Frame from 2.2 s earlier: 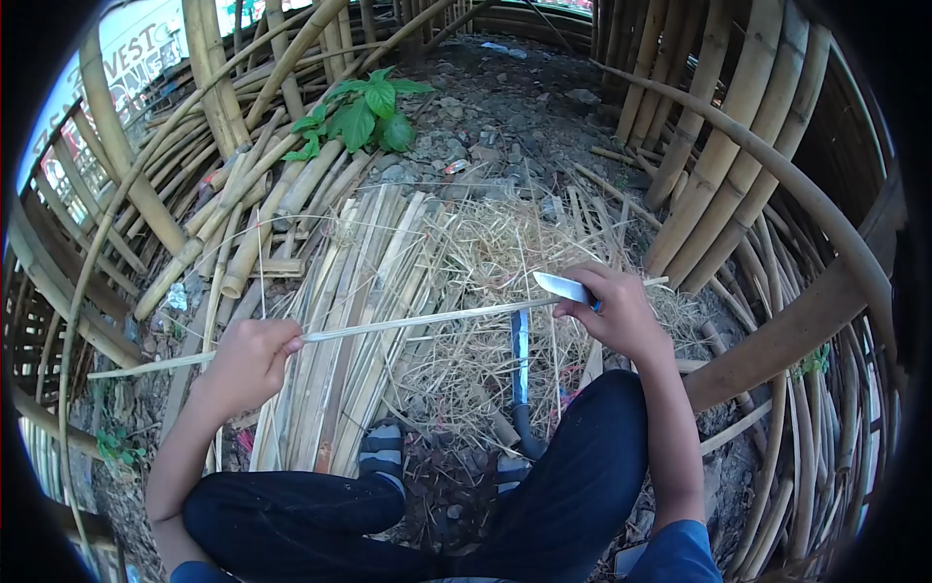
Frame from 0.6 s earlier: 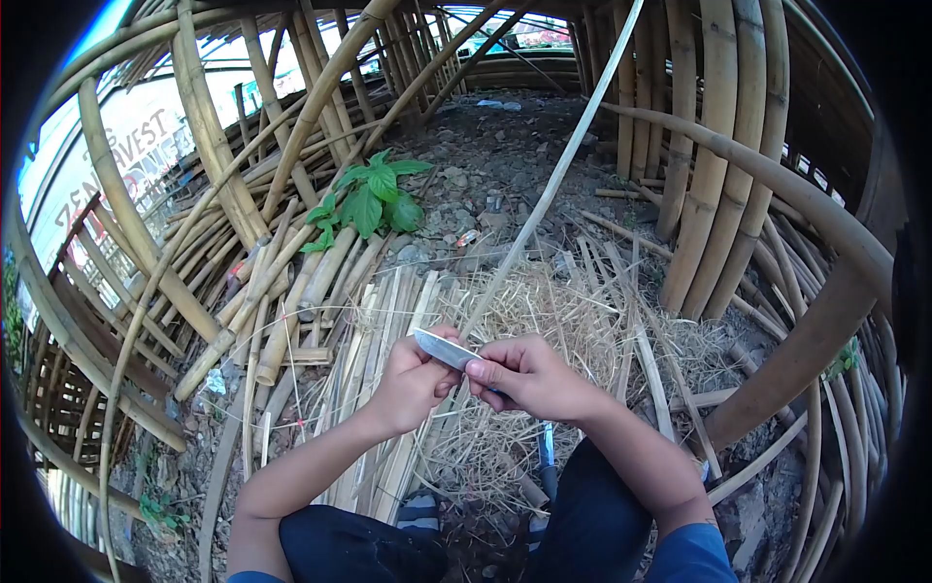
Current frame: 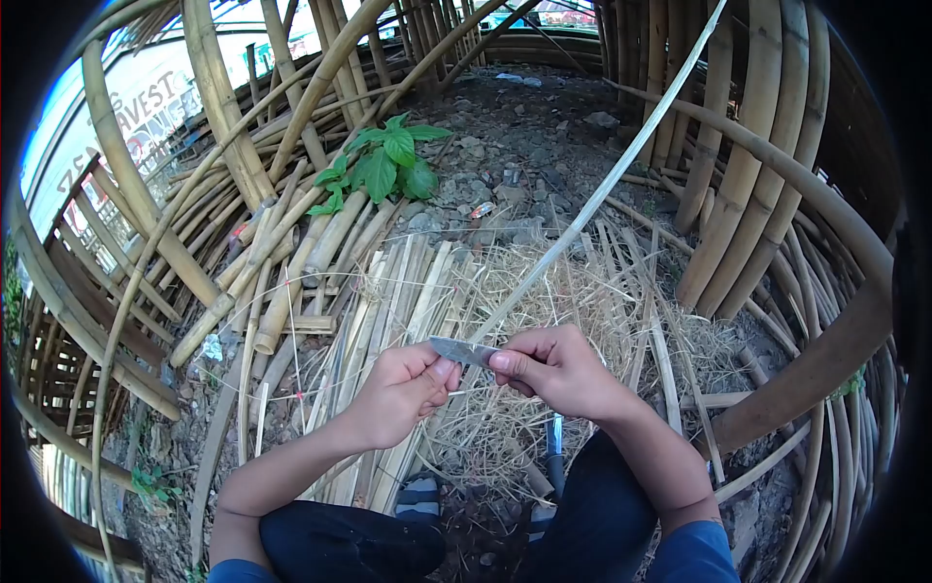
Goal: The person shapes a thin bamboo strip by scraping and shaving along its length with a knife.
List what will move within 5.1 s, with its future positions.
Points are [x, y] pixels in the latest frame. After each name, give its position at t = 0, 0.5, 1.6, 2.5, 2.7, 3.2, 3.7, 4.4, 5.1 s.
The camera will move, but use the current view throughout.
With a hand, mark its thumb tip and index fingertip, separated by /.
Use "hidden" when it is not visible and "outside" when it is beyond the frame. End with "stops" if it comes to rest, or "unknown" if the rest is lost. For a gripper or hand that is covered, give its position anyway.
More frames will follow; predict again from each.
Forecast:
thin bamboo strip: [553, 254] [554, 262] [561, 288] [534, 319] [529, 321] [463, 300] [564, 337] [550, 314] [510, 322]
small knife with blue handle: [486, 357] [497, 361] [521, 357] [557, 336] [556, 337] [654, 269] [654, 286] [545, 335] [578, 299]
left hand: [451, 363]/[457, 386] [434, 374]/[434, 401] [444, 403]/[441, 434] [425, 407]/[420, 438] [418, 409]/[411, 438] [374, 408]/[369, 438] [444, 426]/[443, 460] [499, 368]/[514, 388] [458, 373]/[469, 374]
right hand: [491, 359]/[499, 382] [502, 358]/[509, 374] [498, 370]/[539, 365] [531, 347]/[574, 340] [530, 348]/[574, 341] [651, 264]/[634, 301] [628, 270]/[602, 282] [543, 350]/[561, 357] [571, 309]/[591, 325]

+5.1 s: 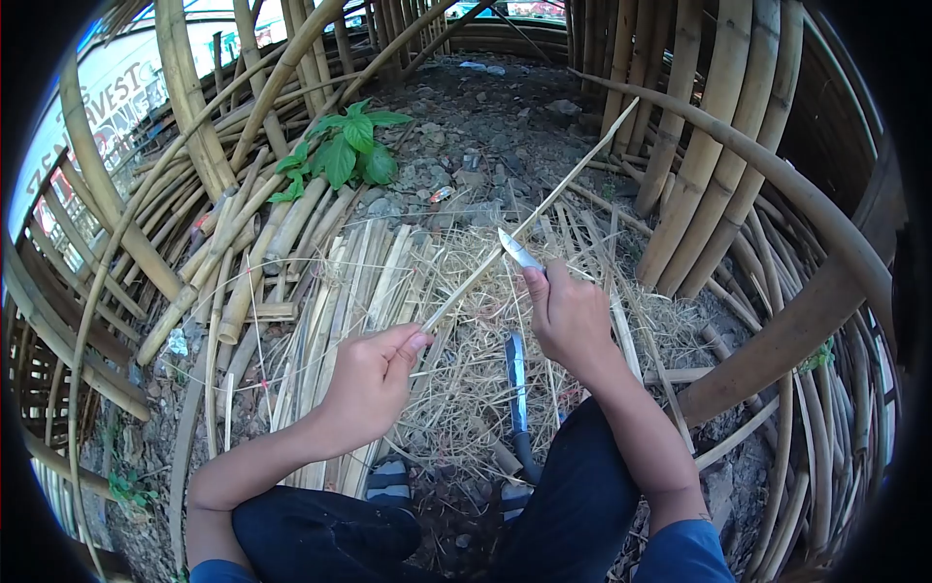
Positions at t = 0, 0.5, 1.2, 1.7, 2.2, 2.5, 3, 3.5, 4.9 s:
thin bamboo strip: [466, 287] [458, 303] [441, 320] [424, 326] [490, 224] [537, 253] [529, 261] [508, 258] [502, 279]
small knife with blue handle: [533, 265] [552, 258] [588, 242] [629, 251] [439, 329] [431, 353] [430, 353] [481, 308] [483, 320]
left hand: [417, 339]/[428, 340] [393, 368]/[396, 367] [359, 383]/[364, 383] [337, 393]/[341, 390] [385, 346]/[384, 344] [419, 362]/[433, 355] [412, 369]/[423, 360] [394, 374]/[405, 360] [386, 393]/[406, 383]
right hand: [527, 274]/[547, 291] [550, 261]/[567, 279] [574, 249]/[587, 270] [625, 253]/[629, 278] [443, 334]/[444, 367] [433, 354]/[438, 392] [438, 354]/[449, 387] [484, 311]/[488, 346] [489, 320]/[492, 361]

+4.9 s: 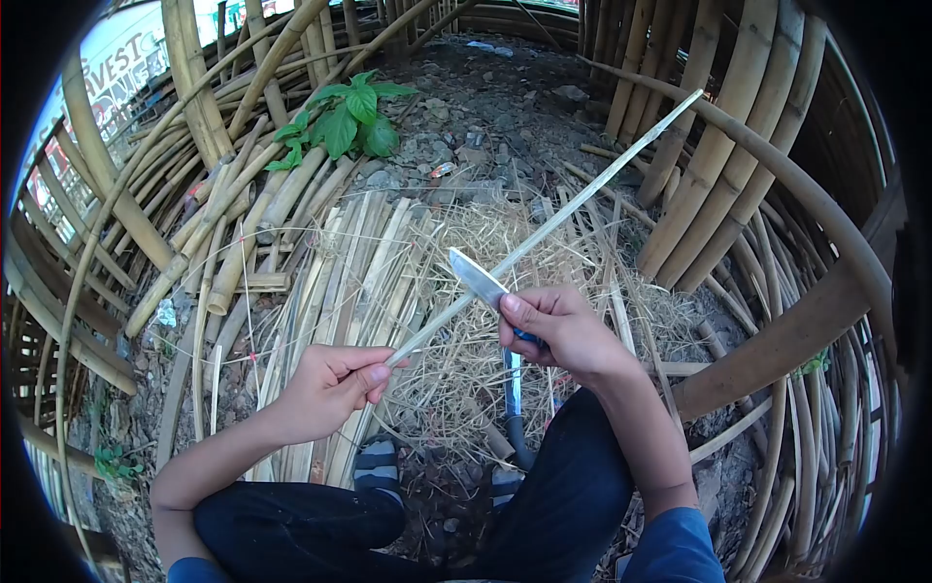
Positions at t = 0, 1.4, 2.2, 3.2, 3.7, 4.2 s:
thin bamboo strip: [517, 254] [501, 279] [507, 274] [528, 275] [512, 270] [491, 280]
small knife with blue handle: [497, 296] [564, 248] [514, 286] [476, 329] [496, 310] [564, 257]
left hand: [387, 371]/[408, 360] [365, 381]/[386, 373] [371, 379]/[391, 374] [377, 376]/[396, 370] [365, 375]/[383, 370] [347, 379]/[366, 374]
right hand: [503, 296]/[504, 341] [570, 252]/[563, 295] [516, 286]/[516, 330] [479, 325]/[491, 372] [502, 306]/[506, 349] [569, 255]/[565, 298]

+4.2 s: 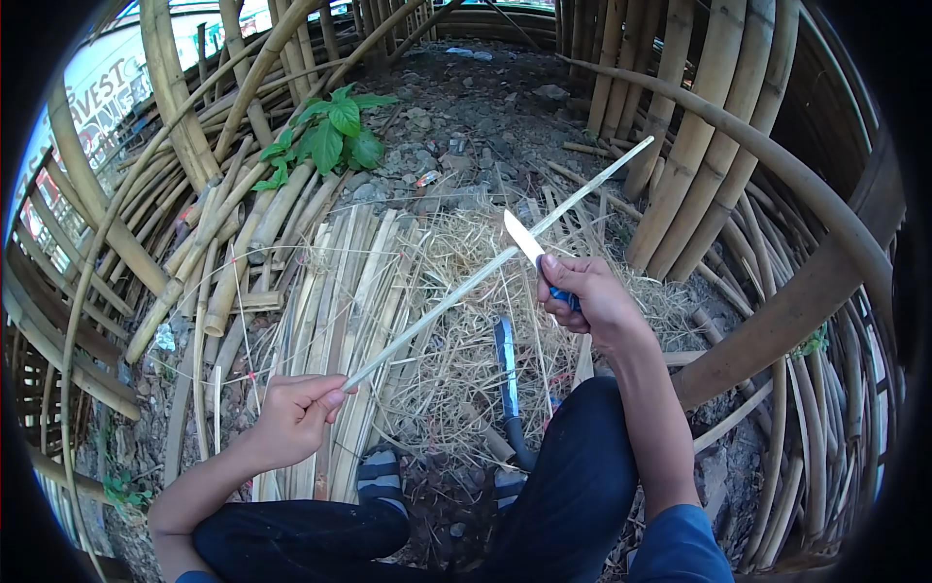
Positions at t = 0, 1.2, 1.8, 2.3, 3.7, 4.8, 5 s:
thin bamboo strip: [469, 284] [502, 277] [465, 288] [446, 315] [429, 333] [444, 328] [434, 352]
small knife with blue handle: [539, 257] [421, 365] [458, 336] [538, 259] [581, 230] [512, 296] [573, 239]
left hand: [336, 390]/[354, 383] [412, 358]/[422, 375] [383, 357]/[385, 395] [372, 375]/[372, 409] [368, 384]/[365, 422] [375, 394]/[369, 430] [366, 404]/[360, 439]
right hand: [544, 254]/[543, 297] [422, 367]/[431, 397] [463, 332]/[472, 365] [549, 259]/[540, 299] [576, 235]/[587, 263] [505, 299]/[531, 307] [575, 243]/[582, 268]

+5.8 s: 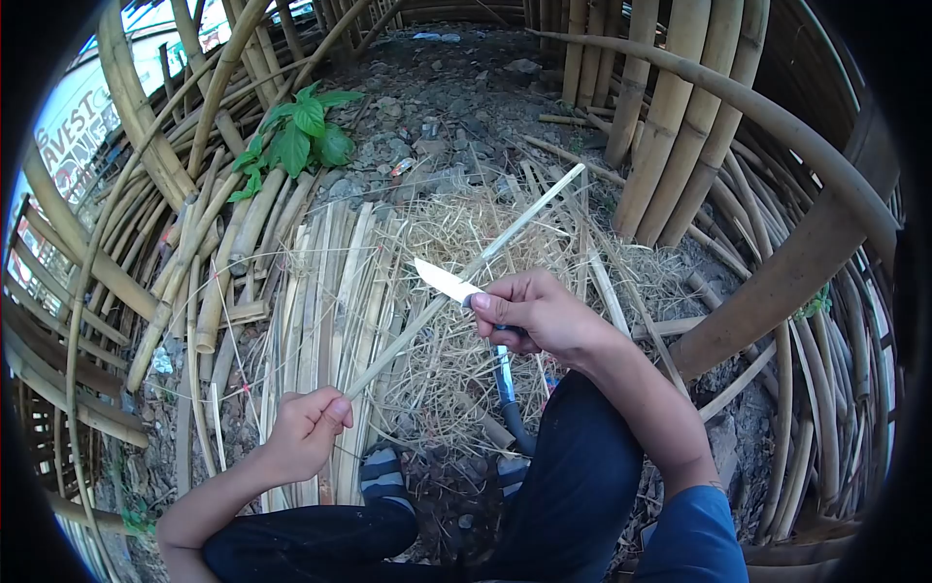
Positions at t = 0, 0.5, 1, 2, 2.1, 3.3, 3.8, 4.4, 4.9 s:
thin bamboo strip: [411, 329] [400, 339] [342, 334] [389, 338] [388, 338] [367, 329] [386, 332] [373, 348] [356, 362]
small knife with blue handle: [475, 296] [487, 288] [600, 215] [467, 295] [473, 287] [498, 282] [478, 289] [500, 279] [491, 287]
left hand: [344, 401]/[345, 425] [331, 401]/[332, 428] [293, 405]/[295, 432] [328, 407]/[330, 440] [324, 407]/[329, 442] [310, 401]/[313, 419] [320, 403]/[321, 400] [308, 409]/[308, 409] [300, 418]/[299, 415]
right hand: [472, 297]/[483, 333] [488, 287]/[496, 317] [605, 212]/[599, 246] [458, 302]/[493, 305] [460, 296]/[498, 297] [494, 291]/[515, 298] [468, 298]/[502, 303] [486, 284]/[522, 288] [474, 293]/[515, 291]

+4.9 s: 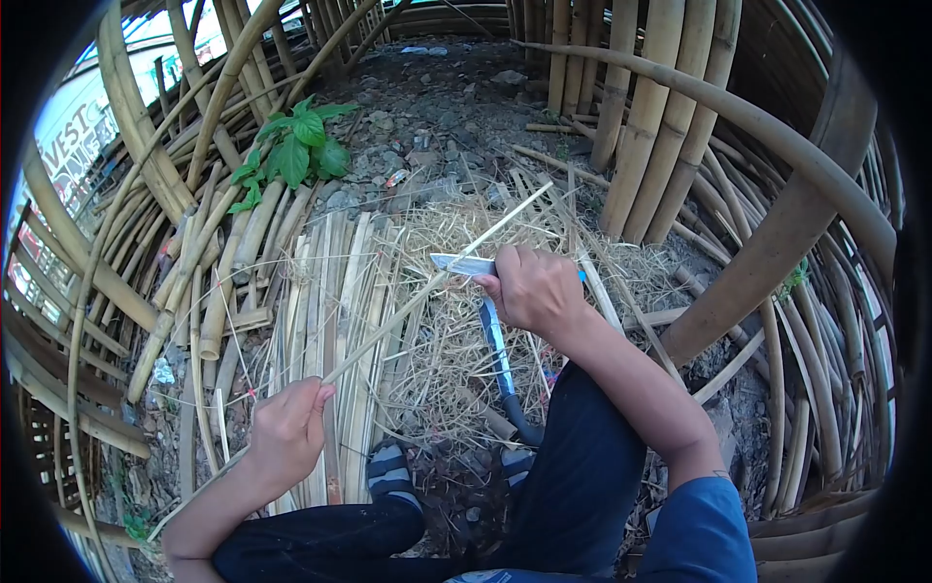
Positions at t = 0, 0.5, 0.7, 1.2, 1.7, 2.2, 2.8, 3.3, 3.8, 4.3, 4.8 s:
thin bamboo strip: [376, 337] [363, 335] [384, 339] [407, 332] [409, 345] [405, 349] [389, 357] [341, 350] [392, 337] [387, 250] [320, 248]
small knife with blue handle: [492, 268] [482, 280] [467, 283] [467, 290] [463, 295] [461, 302] [462, 306] [610, 247] [586, 178] [584, 145] [631, 298]
left hand: [323, 390]/[322, 388] [316, 386]/[318, 388] [345, 386]/[363, 395] [384, 386]/[388, 406] [381, 387]/[383, 407] [378, 387]/[379, 412] [357, 397]/[352, 422] [315, 400]/[318, 425] [346, 397]/[352, 428] [348, 291]/[344, 284] [358, 258]/[364, 254]
right hand: [478, 273]/[513, 272] [460, 292]/[500, 292] [452, 292]/[477, 321] [461, 299]/[482, 328] [455, 300]/[490, 309] [451, 314]/[485, 316] [447, 315]/[489, 303] [604, 249]/[607, 268] [556, 188]/[556, 202] [565, 151]/[563, 163] [613, 315]/[610, 322]

